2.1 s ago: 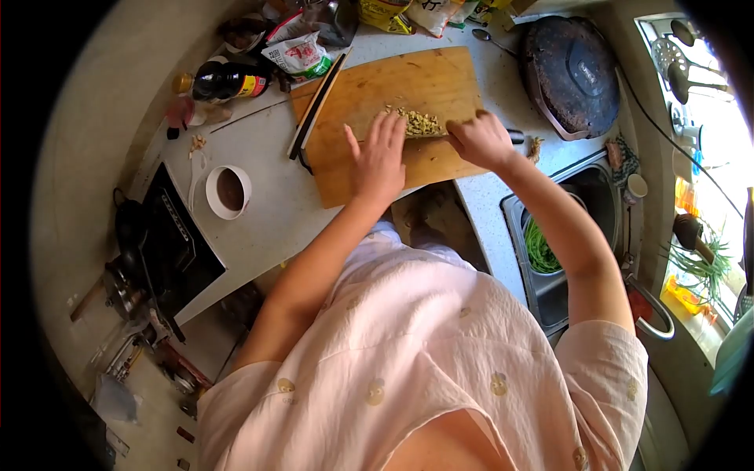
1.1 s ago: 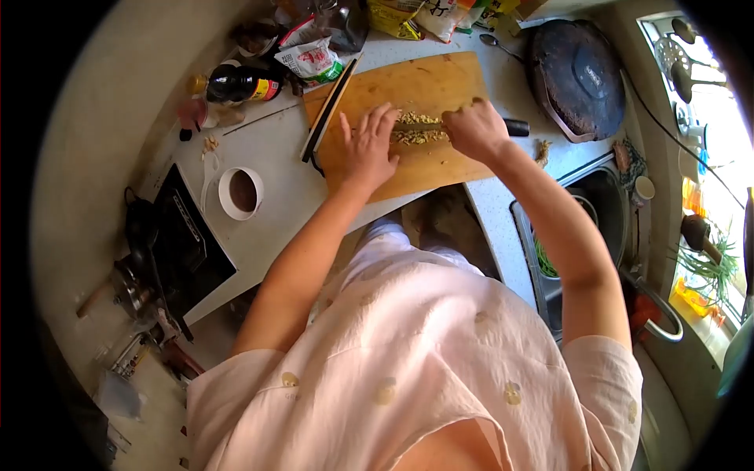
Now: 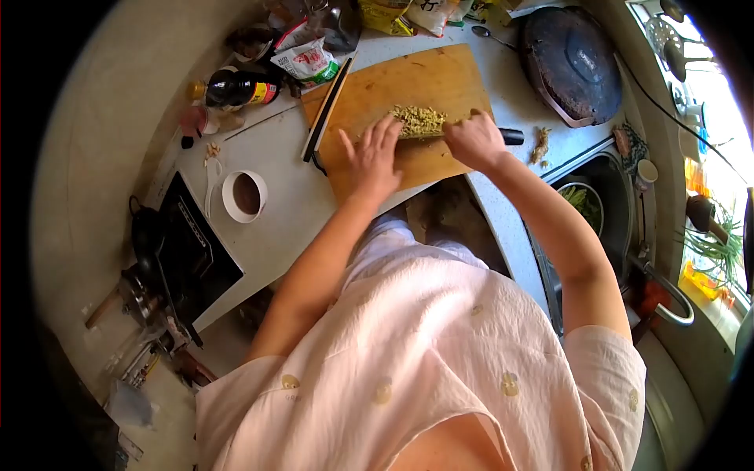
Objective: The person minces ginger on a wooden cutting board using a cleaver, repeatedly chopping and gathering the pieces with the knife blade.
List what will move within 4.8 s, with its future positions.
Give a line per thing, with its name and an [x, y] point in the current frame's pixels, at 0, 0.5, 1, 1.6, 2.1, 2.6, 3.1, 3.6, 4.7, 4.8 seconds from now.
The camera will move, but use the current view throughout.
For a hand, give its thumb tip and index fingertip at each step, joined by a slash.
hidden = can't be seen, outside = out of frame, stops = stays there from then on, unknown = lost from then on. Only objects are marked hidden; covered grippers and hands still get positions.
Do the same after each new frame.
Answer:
steel cleaver with black handle: [434, 135] [434, 141] [439, 132] [442, 126] [435, 121] [435, 115] [444, 108] [432, 109] [432, 129] [423, 127]
left hand: [397, 168]/[399, 126] [391, 169]/[397, 127] [400, 152]/[407, 112] [414, 153]/[420, 111] [395, 144]/[399, 100] [389, 133]/[391, 89] [405, 133]/[411, 86] [390, 135]/[391, 88] [392, 157]/[397, 105] [379, 145]/[382, 95]
right hand: [455, 139]/[457, 140] [448, 146]/[458, 148] [457, 134]/[463, 132] [457, 132]/[467, 128] [447, 124]/[456, 123] [447, 112]/[453, 112] [454, 112]/[469, 111] [442, 113]/[455, 112] [446, 136]/[456, 136] [441, 132]/[447, 134]

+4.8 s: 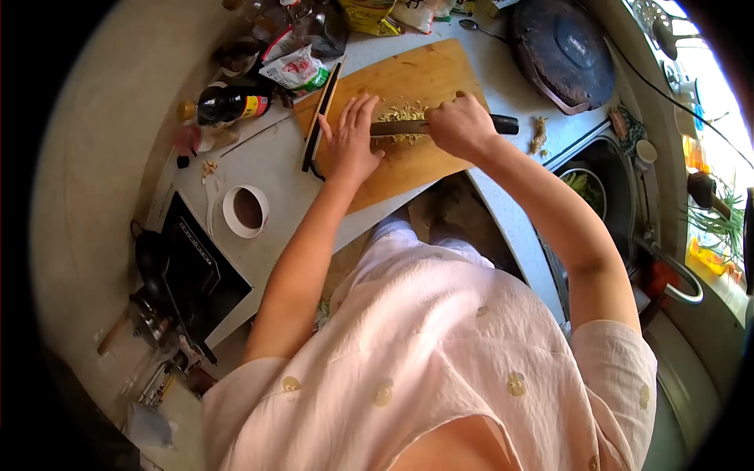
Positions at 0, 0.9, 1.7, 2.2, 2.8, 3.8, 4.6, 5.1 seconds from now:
steel cleaver with black handle: [419, 127] [430, 98] [426, 122] [428, 141] [421, 121] [419, 116] [430, 128] [431, 133]
left hand: [377, 149]/[376, 99] [391, 126]/[385, 78] [386, 141]/[381, 93] [388, 163]/[390, 116] [377, 144]/[372, 98] [388, 139]/[379, 94] [394, 152]/[394, 109] [400, 160]/[405, 113]
right hand: [438, 130]/[445, 133] [437, 98]/[454, 95] [446, 125]/[453, 133] [448, 147]/[451, 148] [432, 120]/[443, 118] [424, 114]/[439, 110] [442, 134]/[453, 131] [447, 137]/[456, 136]

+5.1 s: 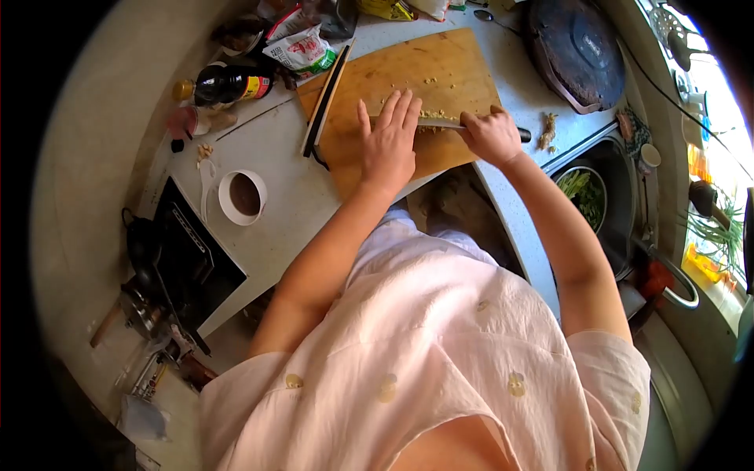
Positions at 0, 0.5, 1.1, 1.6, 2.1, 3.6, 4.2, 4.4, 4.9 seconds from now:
steel cleaver with black handle: [443, 122] [436, 127] [439, 132] [440, 122] [429, 103] [435, 115] [449, 121] [442, 118] [434, 108]
left hand: [409, 149]/[419, 100] [392, 147]/[394, 99] [397, 148]/[404, 103] [407, 142]/[418, 95] [382, 118]/[383, 70] [389, 133]/[371, 85] [416, 136]/[418, 86] [398, 131]/[392, 84] [391, 127]/[384, 79]
right hand: [459, 127]/[468, 127] [454, 127]/[459, 129] [454, 133]/[463, 133] [456, 129]/[464, 124] [434, 106]/[448, 103] [458, 132]/[466, 136] [465, 126]/[474, 125] [462, 118]/[466, 124] [447, 110]/[460, 108]

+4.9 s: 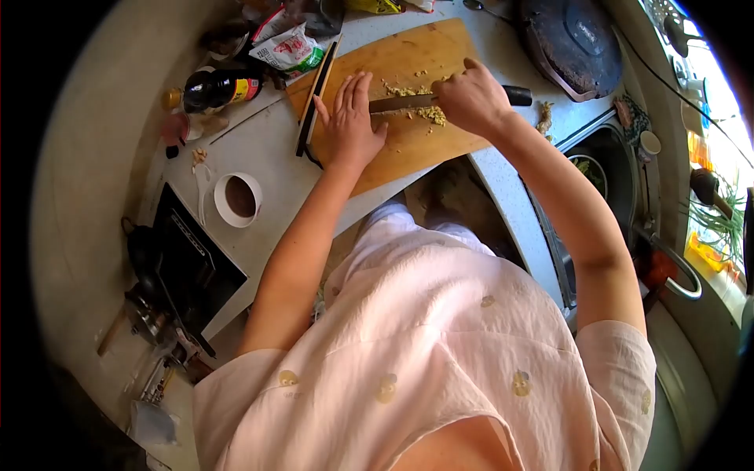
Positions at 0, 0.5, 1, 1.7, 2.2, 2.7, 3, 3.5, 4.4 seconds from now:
steel cleaver with black handle: [424, 101] [435, 85] [446, 101] [441, 114] [445, 125] [442, 120] [449, 116] [439, 97] [451, 83]
left hand: [382, 122]/[371, 74] [391, 103]/[384, 56] [407, 119]/[419, 69] [391, 133]/[398, 82] [408, 141]/[418, 90] [396, 125]/[400, 76] [416, 125]/[432, 77] [388, 101]/[393, 54] [418, 94]/[428, 44]
right hand: [437, 103]/[451, 100] [451, 85]/[462, 84] [458, 106]/[474, 104] [452, 120]/[465, 119] [459, 130]/[470, 131] [458, 125]/[466, 125] [467, 127]/[474, 129] [462, 102]/[463, 106] [462, 86]/[473, 84]

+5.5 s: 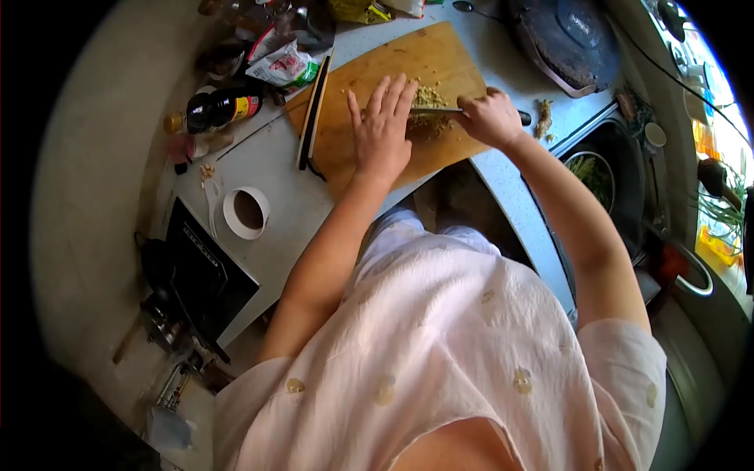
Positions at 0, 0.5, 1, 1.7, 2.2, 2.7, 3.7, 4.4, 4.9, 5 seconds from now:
steel cleaver with black handle: [441, 111] [429, 116] [436, 127] [435, 103] [438, 90] [424, 84] [424, 120] [466, 93] [427, 121] [435, 120]
left hand: [408, 138]/[415, 85] [386, 145]/[382, 92] [399, 150]/[403, 102] [399, 125]/[397, 74] [405, 106]/[401, 56] [384, 107]/[378, 59] [383, 145]/[381, 95] [384, 103]/[352, 78] [330, 91]/[324, 74] [350, 58]/[353, 45]
right hand: [450, 116]/[466, 112] [451, 116]/[456, 119] [453, 127]/[462, 126] [446, 103]/[459, 102] [447, 96]/[458, 91] [434, 89]/[449, 85] [436, 124]/[452, 119] [492, 119]/[492, 118] [461, 146]/[454, 140] [467, 150]/[460, 140]

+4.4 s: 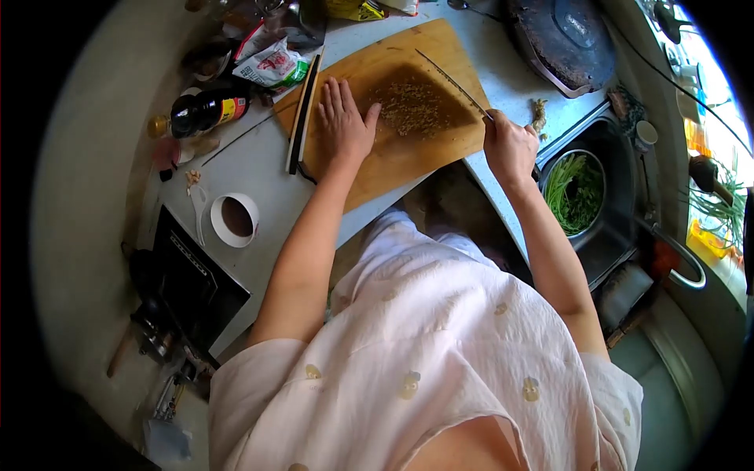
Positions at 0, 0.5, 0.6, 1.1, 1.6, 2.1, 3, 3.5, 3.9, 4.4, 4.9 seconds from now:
steel cleaver with black handle: [463, 93] [423, 121] [432, 121] [460, 148] [462, 111] [418, 118] [470, 83] [453, 90] [436, 100] [422, 146] [397, 120]
pile of minced ginger: [411, 106] [411, 106] [411, 106] [411, 106] [411, 106] [394, 122] [394, 118] [383, 114] [392, 113] stops
left hand: [378, 103]/[344, 78] [323, 91]/[317, 73] [344, 56]/[347, 42] [443, 82]/[458, 74] [419, 173]/[432, 163] [382, 108]/[365, 80] [487, 147]/[458, 102] [422, 135]/[406, 109] [360, 129]/[357, 119] [325, 156]/[325, 145] [309, 165]/[308, 153]
right hand: [490, 120]/[490, 119] [458, 147]/[451, 141] [464, 151]/[457, 141] [488, 178]/[484, 165] [472, 157]/[476, 136] [439, 159]/[435, 137] [505, 122]/[498, 106] [491, 119]/[482, 106] [468, 111]/[473, 106] [447, 135]/[450, 125] [424, 118]/[430, 115]

